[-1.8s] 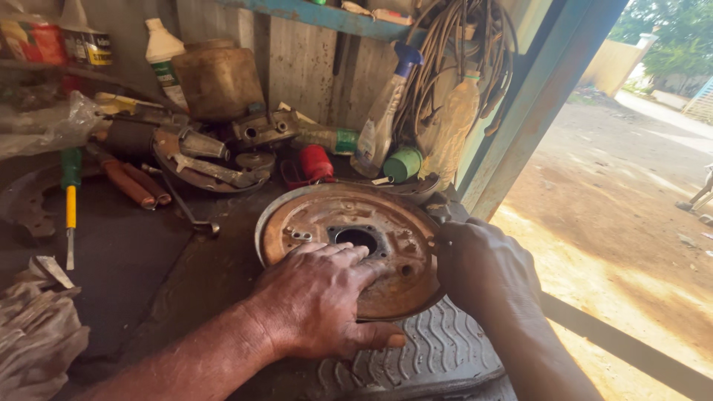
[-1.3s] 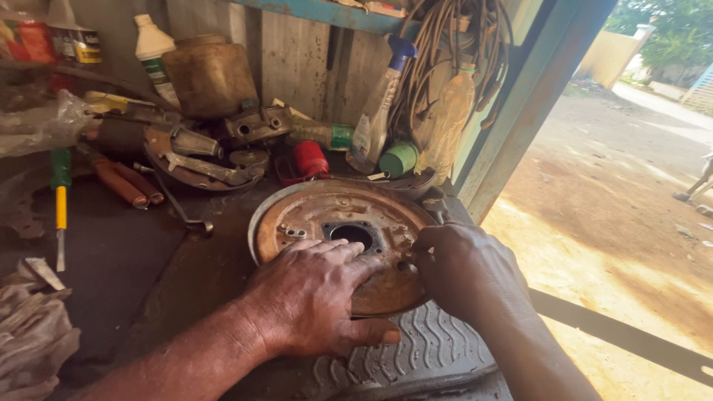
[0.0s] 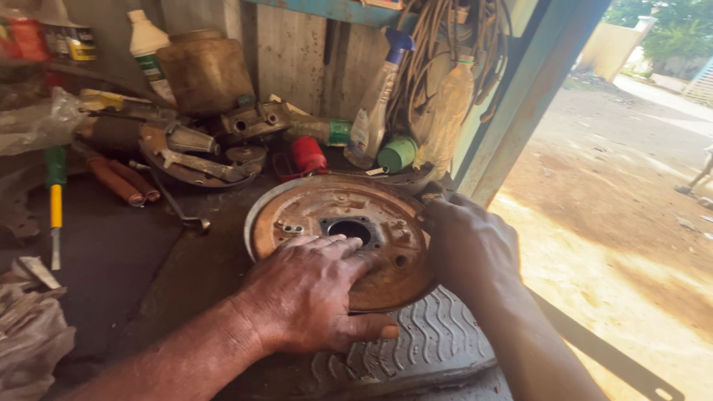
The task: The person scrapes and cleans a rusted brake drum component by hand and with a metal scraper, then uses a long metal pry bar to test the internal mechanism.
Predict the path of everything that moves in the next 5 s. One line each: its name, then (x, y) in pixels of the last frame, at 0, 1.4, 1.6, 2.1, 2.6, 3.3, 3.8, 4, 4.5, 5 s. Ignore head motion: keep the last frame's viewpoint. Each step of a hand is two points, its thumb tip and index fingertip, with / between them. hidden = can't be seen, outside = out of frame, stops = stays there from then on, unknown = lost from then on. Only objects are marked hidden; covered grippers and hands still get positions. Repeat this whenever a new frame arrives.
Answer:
long flat metal scraper blade: (574, 332) (588, 344) (580, 322) (565, 308) (560, 291) (556, 279) (563, 284) (564, 292) (567, 286) (560, 285)
left hand: (392, 341)/(372, 253) (391, 341)/(381, 250) (393, 340)/(375, 251) (393, 340)/(363, 256) (396, 338)/(374, 243) (393, 339)/(389, 246) (399, 343)/(388, 251) (395, 343)/(390, 249) (399, 341)/(383, 248) (392, 342)/(368, 266)
right hand: (433, 230)/(418, 218) (424, 232)/(424, 227) (423, 241)/(411, 226) (413, 250)/(394, 238) (408, 259)/(393, 233) (418, 247)/(398, 230) (431, 262)/(408, 249) (426, 244)/(407, 227) (433, 259)/(416, 248) (421, 257)/(416, 253)

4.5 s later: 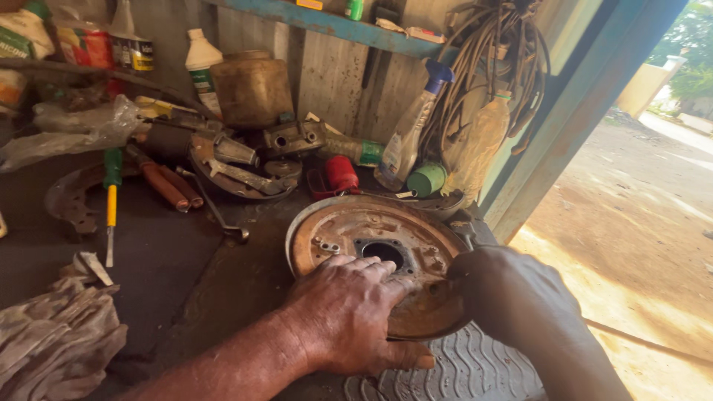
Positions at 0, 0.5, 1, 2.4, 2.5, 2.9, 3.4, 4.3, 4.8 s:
long flat metal scraper blade: (613, 333) (605, 332) (609, 337) (515, 198) (501, 196) (625, 244) (624, 264) (635, 335) (607, 342)
left hand: (435, 371)/(418, 274) (428, 372)/(402, 291) (433, 365)/(430, 270) (430, 367)/(408, 276) (431, 368)/(406, 281) (431, 369)/(408, 281) (429, 370)/(414, 279) (429, 364)/(410, 276) (426, 368)/(410, 283)
right hand: (470, 290)/(451, 277) (457, 286)/(451, 282) (457, 270)/(447, 263) (516, 232)/(506, 243) (508, 233)/(501, 240) (520, 246)/(522, 251) (520, 275)/(512, 264) (487, 268)/(484, 243) (483, 269)/(479, 246)

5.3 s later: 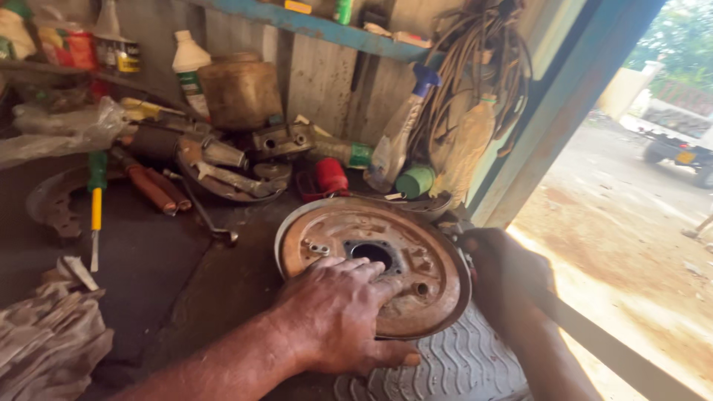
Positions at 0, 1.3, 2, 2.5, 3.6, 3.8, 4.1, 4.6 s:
long flat metal scraper blade: (590, 338) (572, 284) (600, 286) (590, 244) (541, 267) (553, 240) (580, 266) (581, 234)
left hand: (415, 366)/(406, 277) (415, 369)/(402, 285) (417, 365)/(410, 277) (413, 367)/(397, 284) (414, 365)/(394, 281) (413, 365)/(399, 276) (416, 362)/(396, 277) (412, 361)/(390, 276)
right hand: (464, 253)/(464, 239) (476, 259)/(472, 253) (476, 247)/(474, 252) (468, 246)/(470, 247) (454, 239)/(451, 235) (451, 247)/(453, 251) (462, 242)/(461, 251) (459, 238)/(452, 245)

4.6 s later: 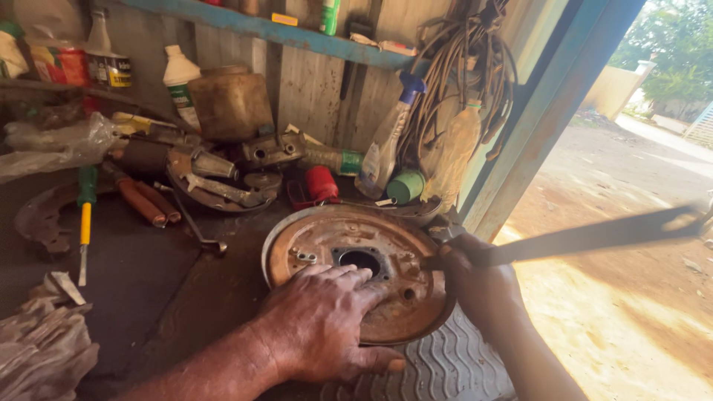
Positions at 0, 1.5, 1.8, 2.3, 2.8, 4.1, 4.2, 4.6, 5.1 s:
long flat metal scraper blade: (568, 241) (550, 273) (531, 286) (544, 274) (547, 262) (543, 239) (542, 230) (535, 231) (527, 232)
right hand: (448, 246)/(443, 253) (440, 246)/(436, 245) (434, 244)/(434, 240) (431, 246)/(427, 240) (435, 249)/(427, 246) (426, 255)/(432, 256) (427, 255)/(433, 258) (422, 258)/(421, 260) (425, 257)/(428, 257)

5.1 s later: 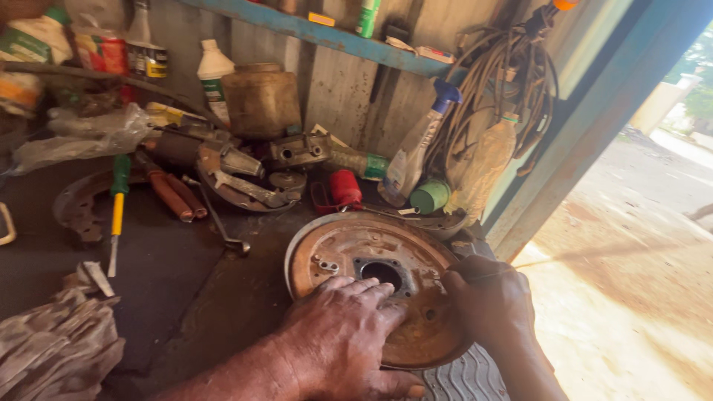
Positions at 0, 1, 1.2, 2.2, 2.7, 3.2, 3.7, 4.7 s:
long flat metal scraper blade: (563, 258) (538, 305) (545, 283) (543, 201) (542, 161) (540, 180) (442, 180) (437, 210)
right hand: (451, 275)/(453, 275) (451, 281)/(442, 275) (453, 280)/(444, 275) (455, 285)/(444, 269) (474, 252)/(462, 258) (461, 262)/(460, 260) (441, 268)/(449, 262) (447, 270)/(442, 263)

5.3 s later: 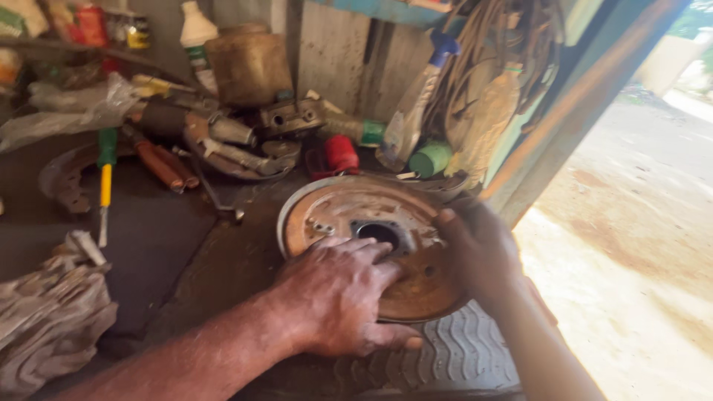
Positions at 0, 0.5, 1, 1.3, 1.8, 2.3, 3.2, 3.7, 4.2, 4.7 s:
long flat metal scraper blade: (548, 123) (520, 118) (532, 143) (506, 117) (528, 145) (515, 129) (502, 128) (496, 122) (508, 127) (487, 133)
right hand: (446, 214)/(448, 208) (433, 222)/(445, 217) (428, 223)/(440, 213) (427, 222)/(443, 216) (426, 223)/(440, 217) (427, 221)/(437, 208) stops

